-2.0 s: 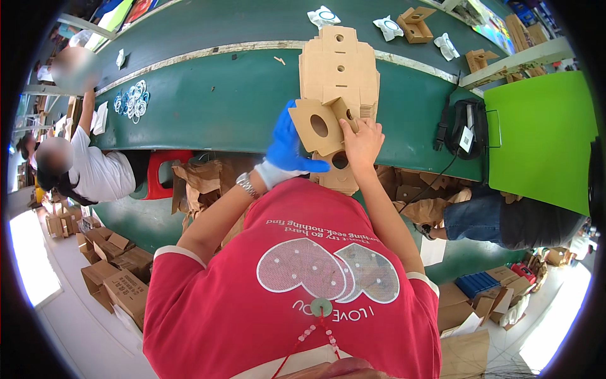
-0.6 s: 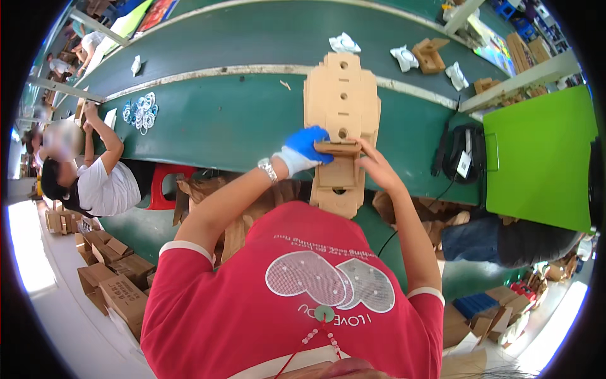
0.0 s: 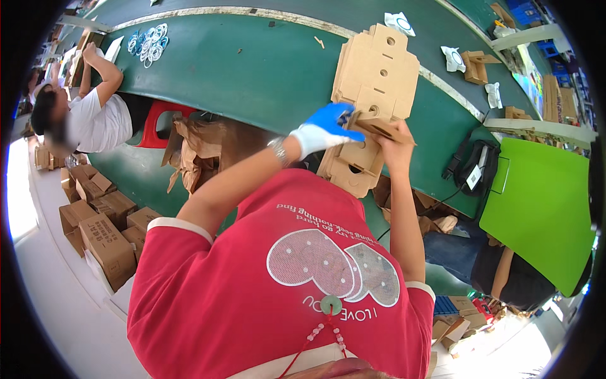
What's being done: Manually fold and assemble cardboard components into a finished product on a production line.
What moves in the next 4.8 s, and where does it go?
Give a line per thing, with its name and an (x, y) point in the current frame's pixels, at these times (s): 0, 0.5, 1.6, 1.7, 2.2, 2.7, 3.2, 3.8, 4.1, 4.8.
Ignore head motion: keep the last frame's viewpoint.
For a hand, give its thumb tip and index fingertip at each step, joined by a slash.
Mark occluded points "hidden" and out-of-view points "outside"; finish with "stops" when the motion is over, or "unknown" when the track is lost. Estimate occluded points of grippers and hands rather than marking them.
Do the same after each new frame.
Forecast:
brown cardboard box with round cutouts: (373, 137) (353, 13) (488, 118) stops
brown cardboard box with round cutouts: (378, 81) (378, 81) (395, 97) (403, 104) (384, 175) (385, 176) (386, 214) (399, 227) (387, 237) (365, 133)
left hand: (355, 140)/(350, 117) (315, 31)/(315, 31) (363, 157)/(357, 154) (368, 157)/(369, 160) (316, 88)/(335, 74) (368, 165)/(353, 123) (359, 159)/(370, 135) (376, 168)/(379, 144) (372, 191)/(375, 170) (345, 147)/(359, 103)
right hand: (373, 133)/(385, 131) (396, 138)/(406, 137) (372, 160)/(372, 156) (381, 158)/(372, 158) (395, 174)/(364, 195) (406, 144)/(415, 107) (388, 172)/(383, 142) (427, 150)/(402, 153) (382, 198)/(382, 183) (414, 149)/(412, 152)

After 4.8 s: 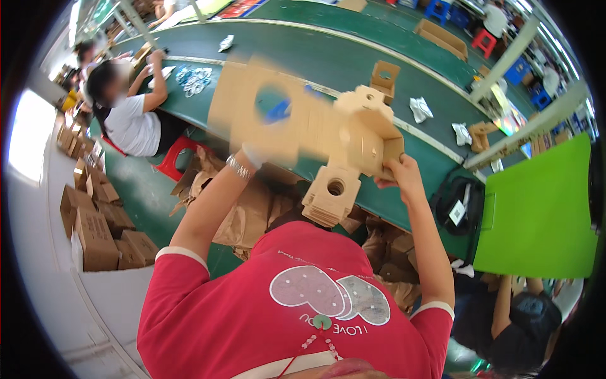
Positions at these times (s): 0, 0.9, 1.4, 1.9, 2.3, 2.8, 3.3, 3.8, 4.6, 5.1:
brown cardboard box with round cutouts: (327, 131) (323, 137) (334, 165) (342, 182) (340, 205) (332, 200) (338, 152) (341, 153) (344, 167) (350, 170)
left hand: (312, 140)/(324, 111) (317, 151)/(327, 139) (318, 172)/(316, 148) (330, 166)/(333, 148) (323, 187)/(328, 177) (325, 170)/(328, 161) (345, 173)/(332, 125) (348, 168)/(339, 132) (337, 170)/(357, 150) (345, 167)/(351, 159)
right hand: (379, 164)/(379, 170) (347, 183)/(371, 152) (357, 178)/(352, 162) (360, 167)/(370, 161) (370, 191)/(351, 190) (334, 178)/(334, 183) (350, 158)/(359, 152) (353, 160)/(361, 160) (351, 163)/(358, 160) (352, 169)/(363, 166)

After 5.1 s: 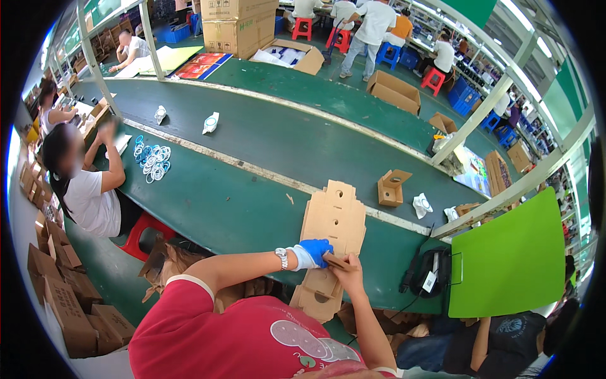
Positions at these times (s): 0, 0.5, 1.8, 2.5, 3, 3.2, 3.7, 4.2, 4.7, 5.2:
brown cardboard box with round cutouts: (331, 270) (336, 265) (340, 162) stops
brown cardboard box with round cutouts: (334, 227) (334, 227) (327, 233) (346, 248) (336, 270) (339, 280) (352, 293) (341, 331) (338, 332) (333, 339)
left hand: (326, 266)/(330, 257) (316, 268)/(315, 250) (307, 290)/(296, 271) (327, 274)/(335, 278) (305, 237)/(310, 229) (328, 268)/(334, 262) (336, 284)/(345, 261) (338, 285)/(344, 279) (333, 291)/(337, 280) (341, 305)/(339, 287)
right hand: (332, 268)/(342, 263) (337, 260)/(347, 258) (326, 292)/(338, 279) (349, 280)/(347, 285) (365, 286)/(343, 284) (391, 258)/(367, 254) (366, 286)/(379, 254) (371, 284)/(361, 275) (378, 282)/(358, 287) (346, 306)/(353, 294)

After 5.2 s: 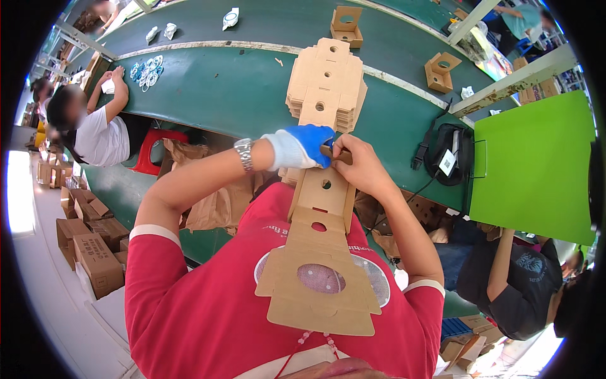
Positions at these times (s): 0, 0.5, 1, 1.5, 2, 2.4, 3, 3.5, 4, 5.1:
brown cardboard box with round cutouts: (322, 213) (323, 112) (298, 110) (310, 92) (323, 120) (312, 144) (324, 150) (304, 190) (302, 99) (309, 103)
left hand: (328, 164)/(328, 144) (300, 96)/(304, 68) (322, 171)/(326, 121) (292, 110)/(304, 96) (299, 120)/(322, 117) (294, 148)/(301, 135) (313, 156)/(313, 135) (315, 164)/(318, 153) (266, 96)/(270, 90) (314, 131)/(318, 89)
right hand: (334, 165)/(342, 149) (361, 127)/(362, 135) (329, 131)/(333, 120) (322, 156)/(355, 111) (371, 134)/(358, 113) (332, 152)/(327, 140) (350, 140)/(345, 139) (326, 162)/(323, 154) (324, 106)/(331, 103) (331, 119)/(338, 116)

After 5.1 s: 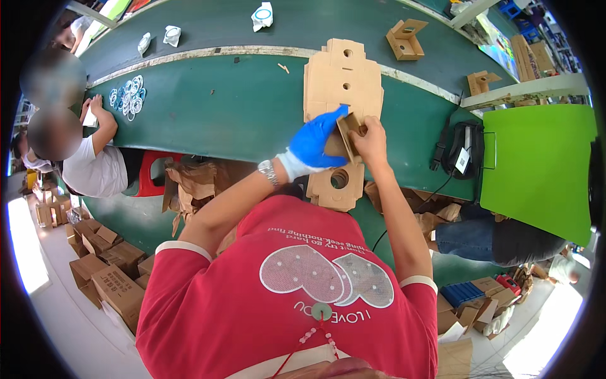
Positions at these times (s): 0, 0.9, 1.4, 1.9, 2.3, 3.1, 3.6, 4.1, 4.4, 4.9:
brown cardboard box with round cutouts: (345, 137) (344, 155) (300, 104) (395, 52) stops
brown cardboard box with round cutouts: (343, 91) (343, 91) (343, 91) (343, 91) (343, 91) (351, 114) (336, 145) (325, 195) (338, 192) (326, 213)
left hand: (346, 159)/(345, 112) (337, 147)/(332, 131) (287, 119)/(282, 108) (322, 13)/(318, 18) (284, 125)/(284, 119) (277, 91)/(325, 100) (323, 135)/(324, 110) (325, 123)/(335, 118) (336, 117)/(334, 99) (319, 141)/(321, 131)
right hand: (353, 133)/(360, 129) (347, 147)/(356, 141) (340, 117)/(347, 113) (343, 175)/(370, 163) (350, 179)/(370, 165) (369, 145)/(370, 167) (384, 112)/(363, 100) (360, 137)/(354, 124) (375, 134)/(367, 121) (369, 151)/(347, 146)

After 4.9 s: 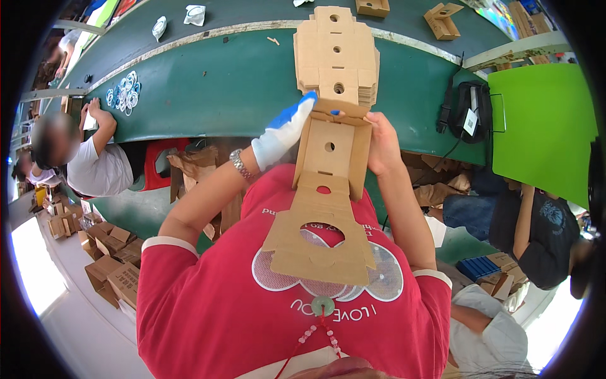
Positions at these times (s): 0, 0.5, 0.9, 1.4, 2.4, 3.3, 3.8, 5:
brown cardboard box with round cutouts: (328, 180) (328, 176) (332, 182) (302, 70) (295, 69) (331, 113) (333, 141) (356, 94)
left hand: (311, 104)/(314, 96) (317, 109)/(330, 99) (330, 130)/(325, 117) (322, 122)/(320, 83) (290, 86)/(307, 71) (310, 121)/(316, 115) (305, 124)/(312, 115) (370, 117)/(354, 62)
right hand: (365, 109)/(341, 106) (358, 110)/(342, 101) (337, 130)/(337, 120) (358, 90)/(356, 85) (321, 130)/(359, 89) (339, 115)/(343, 110) (357, 124)/(346, 123) (353, 99)/(361, 93)

